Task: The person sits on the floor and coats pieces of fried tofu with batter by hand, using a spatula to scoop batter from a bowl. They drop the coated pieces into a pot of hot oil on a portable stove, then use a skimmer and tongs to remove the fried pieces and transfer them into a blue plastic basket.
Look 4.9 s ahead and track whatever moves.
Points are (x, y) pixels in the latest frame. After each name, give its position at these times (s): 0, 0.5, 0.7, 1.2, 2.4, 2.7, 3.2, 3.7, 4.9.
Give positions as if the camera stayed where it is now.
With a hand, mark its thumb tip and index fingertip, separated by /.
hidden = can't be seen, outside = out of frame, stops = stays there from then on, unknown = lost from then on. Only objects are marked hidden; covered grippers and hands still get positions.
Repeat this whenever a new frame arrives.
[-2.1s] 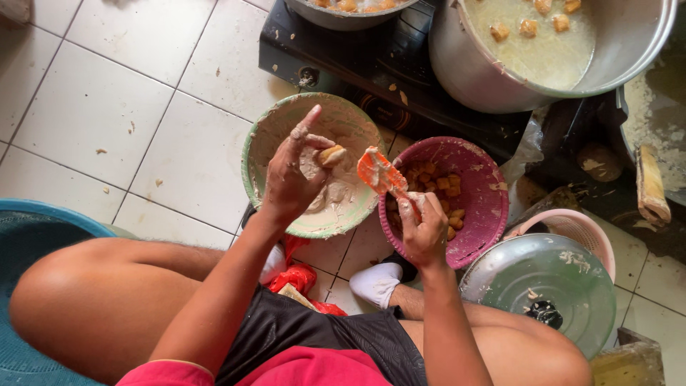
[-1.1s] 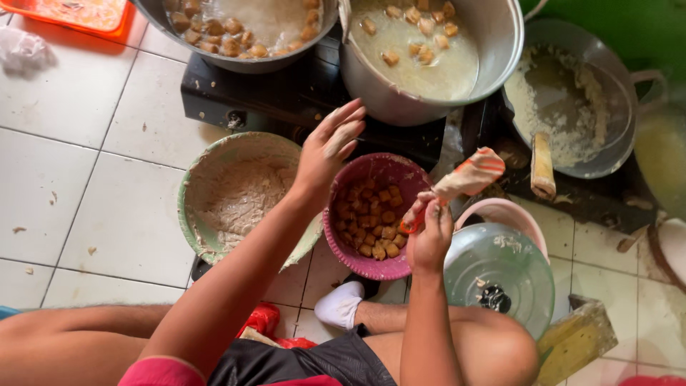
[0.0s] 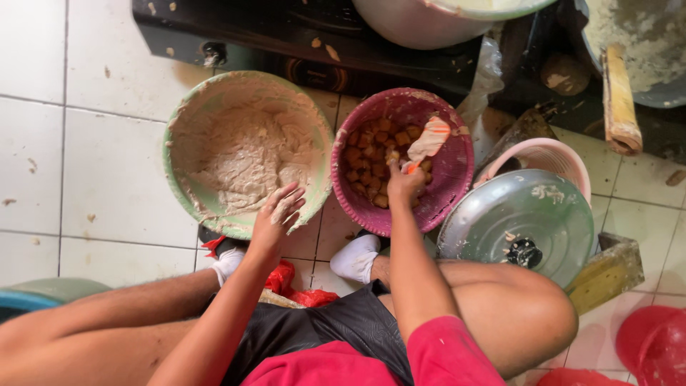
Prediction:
orange plastic spatula: (424, 147) (277, 148) (303, 178) (261, 217) (319, 149) (323, 150) (321, 149) (324, 147) (306, 161)
fried tofu piece: (392, 158) (234, 177) (179, 205) (199, 212) (282, 183) (291, 193) (298, 199) (296, 194) (263, 160)
left hand: (289, 197)/(295, 185) (228, 186)/(239, 188) (180, 208)/(185, 209) (200, 215)/(203, 214) (287, 195)/(289, 186) (291, 202)/(289, 184) (301, 217)/(287, 197) (287, 199)/(294, 194) (272, 184)/(258, 146)
right hand: (392, 158)/(402, 170) (282, 188)/(288, 176) (316, 184)/(318, 183) (278, 224)/(276, 226) (302, 193)/(302, 181) (302, 190)/(305, 185) (301, 199)/(308, 185) (309, 187)/(309, 183) (322, 182)/(326, 175)

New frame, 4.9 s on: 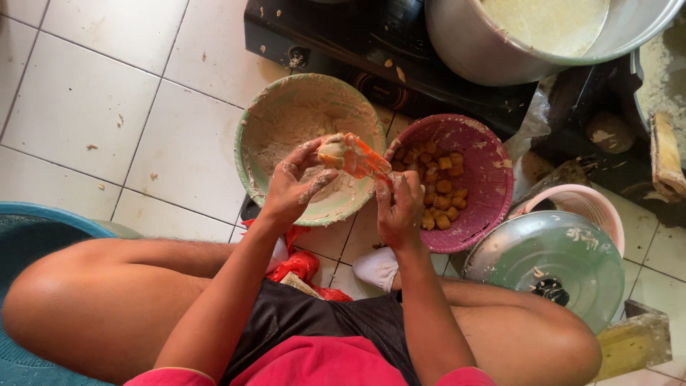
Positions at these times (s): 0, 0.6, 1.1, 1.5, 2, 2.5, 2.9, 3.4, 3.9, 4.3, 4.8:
orange plastic spatula: (367, 162) (345, 155) (335, 180) (330, 194) (332, 206) (332, 206) (332, 206) (321, 199) (288, 197) (351, 148) (368, 141)
fried tofu piece: (331, 153) (305, 138) outside hidden hidden hidden hidden hidden hidden hidden hidden
fried tofu piece: hidden hidden hidden hidden hidden (436, 152) (301, 167) (248, 203) (234, 201) (329, 182) (324, 154)
left hand: (335, 175)/(328, 141) (306, 144)/(310, 132) (443, 39)/(425, 19) (293, 129)/(274, 107) (273, 176)/(256, 156) (314, 181)/(312, 166) (294, 167)/(305, 169) (252, 201)/(250, 199) (238, 198)/(234, 196) (328, 185)/(321, 176) (316, 155)/(318, 150)
right hand: (379, 182)/(382, 178) (367, 182)/(360, 187) (385, 182)/(375, 193) (340, 215)/(337, 202) (440, 174)/(450, 163) (441, 153)/(444, 150) (332, 186)/(335, 176) (331, 205)/(330, 204) (313, 213)/(303, 211) (334, 186)/(343, 182) (366, 177)/(359, 181)

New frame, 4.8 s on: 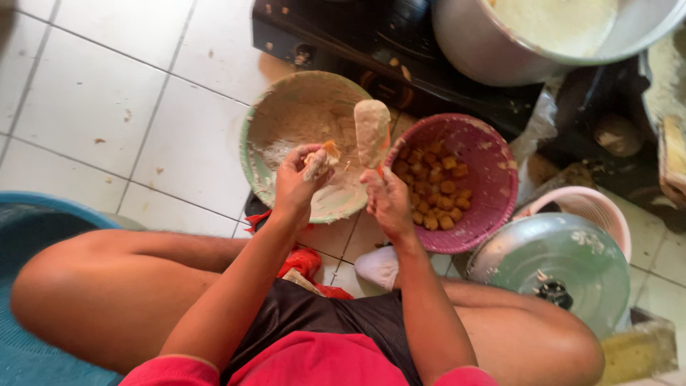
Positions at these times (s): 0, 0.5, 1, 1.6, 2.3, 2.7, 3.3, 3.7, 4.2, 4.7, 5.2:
orange plastic spatula: (373, 139) (348, 152) (367, 158) (347, 155) (341, 210) (344, 207) (344, 207) (344, 207) (337, 200) (302, 191) (283, 199)
fried tofu piece: (328, 152) (331, 148) (334, 146) (313, 135) outside hidden hidden hidden hidden hidden hidden
fried tofu piece: hidden hidden hidden hidden hidden hidden hidden (418, 165) (242, 173) (248, 199) (245, 199)
left hand: (321, 152)/(323, 148) (332, 154)/(321, 127) (340, 165)/(334, 118) (317, 146)/(318, 121) (474, 26)/outside (330, 165)/(324, 133) (336, 178)/(339, 167) (329, 169)/(336, 159) (247, 170)/(242, 166) (253, 192)/(252, 193) (251, 191)/(249, 193)
right hand: (370, 176)/(363, 179) (368, 178)/(362, 178) (383, 177)/(385, 172) (369, 181)/(366, 178) (335, 223)/(344, 211) (439, 190)/(446, 187) (430, 209)/(442, 201) (417, 172)/(421, 168) (348, 232)/(353, 210) (330, 216)/(325, 199) (298, 207)/(292, 205)

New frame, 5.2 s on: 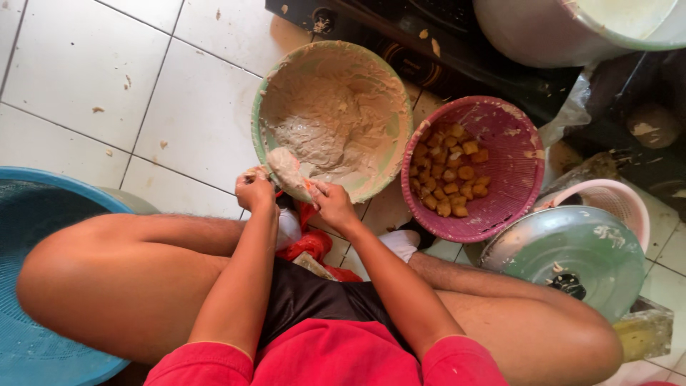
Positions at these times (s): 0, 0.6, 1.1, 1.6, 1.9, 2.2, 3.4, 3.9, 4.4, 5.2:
orange plastic spatula: (294, 177) (400, 128) (400, 123) (381, 128) (397, 139) (405, 140) hidden (360, 189) stops
fried tofu piece: (253, 175) (356, 162) (359, 174) (359, 137) (361, 125) (370, 128) hidden hidden hidden hidden
left hand: (259, 166)/(257, 168) (366, 166)/(363, 156) (360, 158)/(363, 160) (364, 151)/(354, 97) (368, 149)/(354, 96) (374, 158)/(373, 112) (411, 108)/(415, 99) (368, 69)/(360, 44) (310, 146)/(304, 133) (319, 166)/(320, 154)
right hand: (310, 186)/(303, 183) (374, 159)/(377, 161) (376, 163)/(381, 154) (400, 160)/(392, 158) (406, 160)/(410, 152) (413, 160)/(418, 154) (344, 194)/(348, 175) (451, 156)/(450, 153) (439, 195)/(443, 191) (462, 164)/(478, 152)

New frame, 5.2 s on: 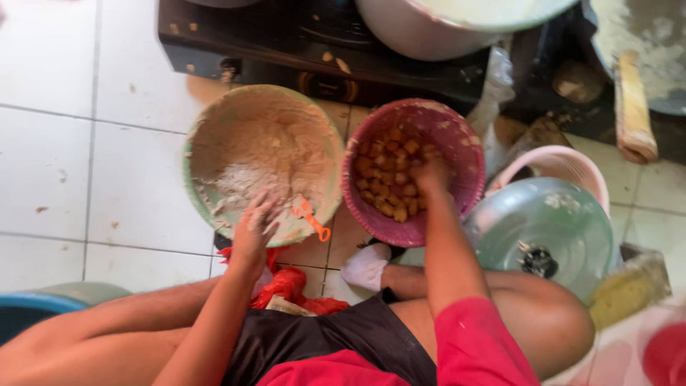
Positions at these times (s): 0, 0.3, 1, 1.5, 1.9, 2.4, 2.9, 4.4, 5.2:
orange plastic spatula: (310, 218) (310, 218) (302, 199) (256, 223) (274, 176) (313, 157) (310, 161) (307, 176) (306, 192)
fried tofu piece: hidden (397, 138) (219, 221) (220, 211) (222, 201) (294, 198) (293, 205) (258, 170) (274, 183)
left hand: (265, 206)/(268, 191) (277, 184)/(283, 167) (215, 216)/(218, 214) (223, 214)/(229, 208) (214, 199)/(214, 188) (279, 197)/(294, 182) (296, 206)/(298, 199) (270, 183)/(247, 149) (283, 184)/(281, 174)
right hand: (414, 160)/(428, 144) (414, 146)/(406, 145) (316, 204)/(318, 199) (276, 231)/(277, 231) (295, 209)/(289, 204) (304, 204)/(307, 194) (301, 211)/(305, 200) (325, 190)/(330, 182) (313, 210)/(311, 199)

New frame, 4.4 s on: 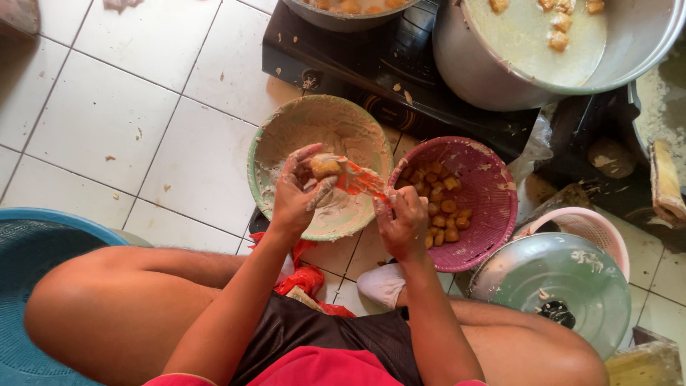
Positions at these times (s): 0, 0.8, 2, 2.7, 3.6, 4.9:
orange plastic spatula: (364, 182) (344, 204) (340, 217) (340, 217) (342, 195) (354, 178)
fried tofu piece: (325, 166) (327, 185) hidden hidden hidden hidden
fried tofu piece: hidden hidden hidden (441, 203) (255, 212) (347, 213)
left hand: (333, 180)/(320, 147) (335, 188)/(335, 179) (225, 189)/(248, 195) (263, 173)/(265, 165) (256, 208)/(253, 203) (337, 207)/(344, 209)
right hand: (377, 198)/(382, 193) (347, 222)/(347, 211) (422, 231)/(435, 218) (439, 198)/(446, 203) (359, 221)/(356, 210) (340, 218)/(347, 208)

